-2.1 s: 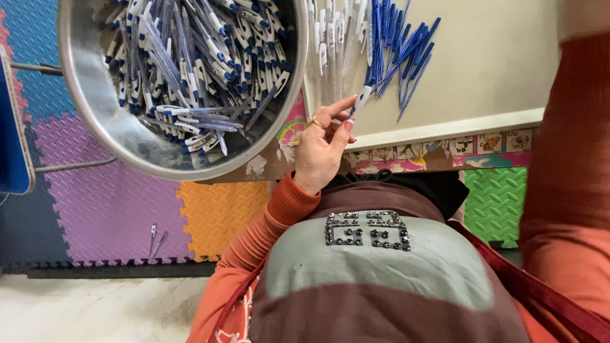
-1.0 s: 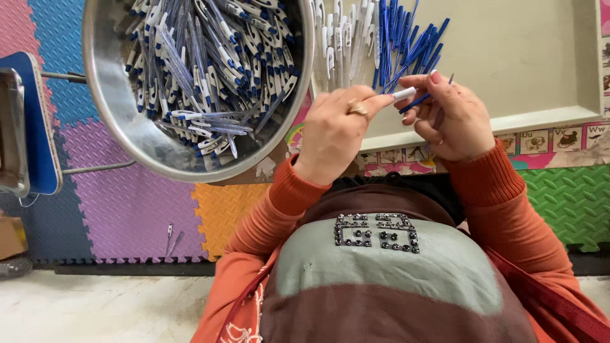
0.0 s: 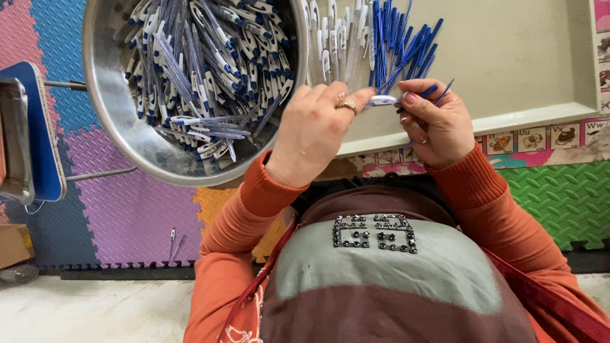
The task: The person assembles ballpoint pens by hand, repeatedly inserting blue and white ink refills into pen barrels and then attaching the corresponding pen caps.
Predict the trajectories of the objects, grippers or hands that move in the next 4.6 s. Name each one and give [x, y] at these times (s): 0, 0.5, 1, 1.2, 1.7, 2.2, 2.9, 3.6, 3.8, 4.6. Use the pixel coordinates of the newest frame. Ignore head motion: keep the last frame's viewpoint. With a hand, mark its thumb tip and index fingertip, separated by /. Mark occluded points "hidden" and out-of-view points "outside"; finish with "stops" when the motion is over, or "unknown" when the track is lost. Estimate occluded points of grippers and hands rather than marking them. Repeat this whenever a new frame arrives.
clear pen barrel with white clip: [370, 101] [340, 94] [359, 101] [341, 107] [345, 98] [338, 56] hidden hidden hidden hidden
pile of blue refills and tubes: [400, 48] [400, 48] [400, 48] [400, 48] [400, 48] [400, 48] [400, 48] [393, 32] [397, 31] [394, 61]
thin blue refill: [439, 98] [505, 82] [488, 68] [475, 52] [390, 105] [496, 52] hidden hidden hidden hidden
thin blue refill: hidden [428, 78] [421, 94] [425, 93] hidden hidden hidden hidden hidden hidden
short blue pen tube: [424, 94] [501, 71] [483, 67] [471, 58] [418, 58] [418, 58] [418, 58] hidden hidden hidden
left hand: [357, 101]/[367, 94] [323, 102]/[333, 87] [356, 112]/[351, 116] [342, 117]/[340, 121] [355, 107]/[355, 120] [335, 86]/[340, 52] [378, 88]/[357, 46] [334, 154]/[345, 146] [311, 155]/[317, 141] [318, 156]/[326, 142]
right hand: [407, 97]/[405, 89] [478, 68]/[480, 58] [457, 72]/[453, 63] [447, 59]/[452, 51] [366, 104]/[361, 99] [480, 61]/[466, 54] outside [372, 70]/[368, 57] [377, 72]/[379, 60] [373, 34]/[392, 27]

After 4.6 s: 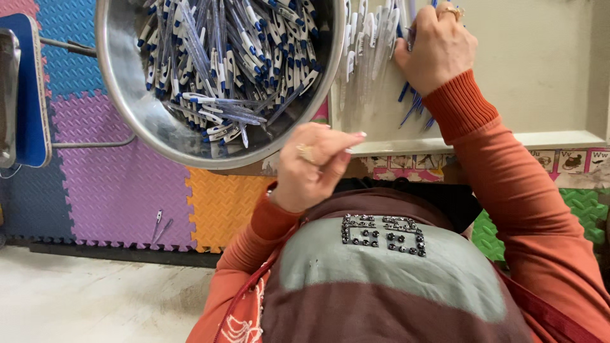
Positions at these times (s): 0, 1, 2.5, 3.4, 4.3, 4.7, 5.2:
clear pen barrel with white clip: hidden hidden [378, 90] [385, 108] [389, 120] [380, 108] [390, 129]
pile of blue refills and tubes: [419, 67] [419, 74] [441, 56] stops
left hand: [347, 150]/[358, 138] [318, 146]/[331, 134] [372, 110]/[386, 63] [381, 120]/[386, 95] [385, 129]/[391, 102] [372, 119]/[377, 96] [378, 135]/[394, 122]
right hand: [402, 37]/[422, 32] [403, 22]/[403, 11] [413, 99]/[399, 99] [396, 115]/[397, 107] [397, 124]/[398, 119] [405, 108]/[401, 96] [513, 57]/[485, 62]

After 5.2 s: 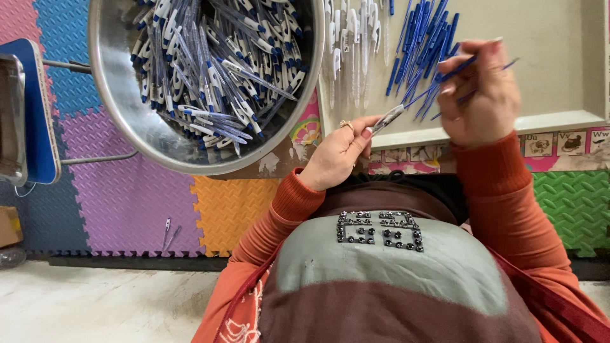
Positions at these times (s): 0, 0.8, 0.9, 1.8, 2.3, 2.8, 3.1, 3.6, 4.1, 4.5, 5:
clear pen barrel with white clip: [379, 125] [369, 114] [386, 100] [362, 88] [342, 52] [359, 74] hidden hidden hidden hidden hidden
clear pen barrel with white clip: hidden hidden hidden hidden hidden hidden hidden hidden [373, 118] [366, 95] [373, 103]
short blue pen tube: [483, 56] [483, 56] [483, 56] [483, 56] [483, 56] [440, 70] hidden hidden hidden hidden hidden
short blue pen tube: [458, 69] [471, 76] [468, 78] hidden hidden hidden hidden hidden hidden hidden hidden
thin blue refill: [421, 95] [456, 76] [448, 81] [539, 16] [494, 45] hidden hidden hidden hidden hidden hidden
thin blue refill: [477, 89] [488, 86] [481, 89] [512, 53] [527, 36] [464, 60] [392, 97] [360, 94] [377, 102] [392, 110] hidden
left hand: [368, 132]/[383, 117] [366, 124]/[373, 113] [390, 116]/[396, 110] [355, 107]/[360, 75] [346, 80]/[341, 48] [360, 114]/[353, 79] [355, 147]/[360, 131] [250, 86]/[255, 67] [360, 132]/[383, 107] [367, 120]/[370, 105] [369, 119]/[377, 89]
right hand: [496, 44]/[469, 51] [470, 57]/[460, 66] [461, 61]/[453, 68] [534, 12]/[538, 23] [492, 40]/[515, 21] [437, 68]/[452, 39] [373, 97]/[371, 77] [343, 97]/[343, 69] [410, 94]/[397, 90] [403, 99]/[399, 91] [397, 102]/[396, 91]

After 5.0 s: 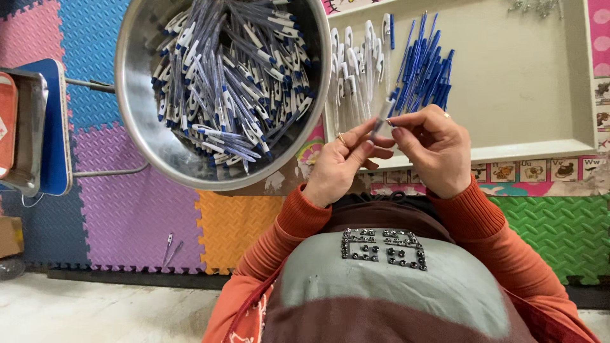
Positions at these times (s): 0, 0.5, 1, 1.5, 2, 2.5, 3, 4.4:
clear pen barrel with white clip: [376, 130] [379, 131] [380, 137] [380, 138] [384, 145] [381, 147] [384, 131] [383, 115]
thin blue refill: hidden hidden hidden [438, 126] [448, 120] [432, 126] [441, 124] [487, 99]
short blue pen tube: hidden hidden hidden hidden [412, 117] [415, 126] [419, 134] [485, 103]
left hand: [371, 143]/[379, 117] [367, 143]/[380, 120] [369, 150]/[383, 124] [371, 150]/[384, 132] [369, 151]/[386, 141] [370, 155]/[383, 143] [372, 144]/[381, 128] [375, 131]/[367, 139]
right hand: [398, 129]/[397, 119] [392, 138]/[393, 128] [392, 139]/[393, 135] [403, 119]/[393, 113] [416, 113]/[406, 105] [403, 118]/[397, 129] [429, 113]/[412, 114] [475, 97]/[469, 83]

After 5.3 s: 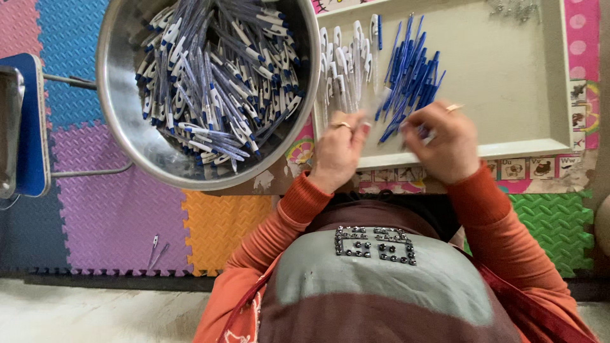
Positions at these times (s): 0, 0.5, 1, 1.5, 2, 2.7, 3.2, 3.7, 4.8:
clear pen barrel with white clip: hidden hidden hidden [274, 68] [355, 94] [359, 109] [360, 108] [364, 114] [365, 126]
thin blue refill: [425, 131] [551, 31] [443, 91] [450, 102] [390, 99] [369, 107] hidden hidden [411, 110]
left hand: [365, 125]/[369, 118] [362, 111]/[338, 77] [316, 132]/[320, 109] [271, 73]/[273, 59] [353, 108]/[349, 56] [354, 119]/[359, 94] [358, 124]/[355, 94] [360, 129]/[357, 100] [358, 134]/[365, 114]
right hand: [406, 126]/[407, 126] [534, 19]/[537, 24] [423, 92]/[433, 73] [433, 101]/[437, 85] [394, 103]/[391, 99] [377, 108]/[371, 102] [373, 112]/[369, 109] [373, 117]/[372, 114] [394, 110]/[385, 94]

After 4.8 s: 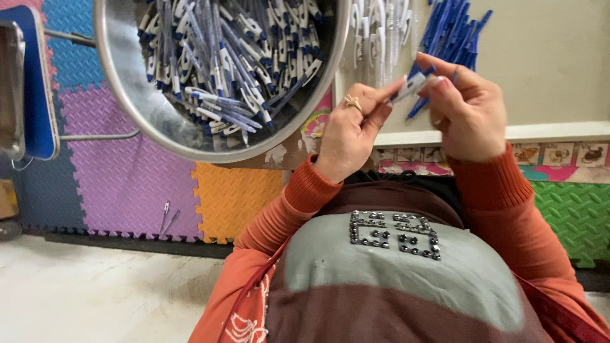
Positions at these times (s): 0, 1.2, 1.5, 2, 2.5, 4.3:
clear pen barrel with white clip: [396, 96] [394, 101] [412, 85] [408, 71] [423, 26] [387, 28]
thin blue refill: [454, 78] [487, 74] [457, 99] [465, 86] [506, 28] [480, 50]
short blue pen tube: [428, 71] [447, 91] [431, 93] [460, 78] [491, 35] hidden
left hand: [388, 105]/[399, 81] [382, 114]/[398, 92] [421, 77]/[404, 82] [393, 66]/[419, 45] [432, 8]/outside [353, 86]/[374, 58]
right hand: [434, 77]/[423, 58] [466, 61]/[442, 64] [451, 72]/[421, 74] [437, 77]/[429, 76] [462, 45]/[441, 48] [452, 57]/[447, 50]

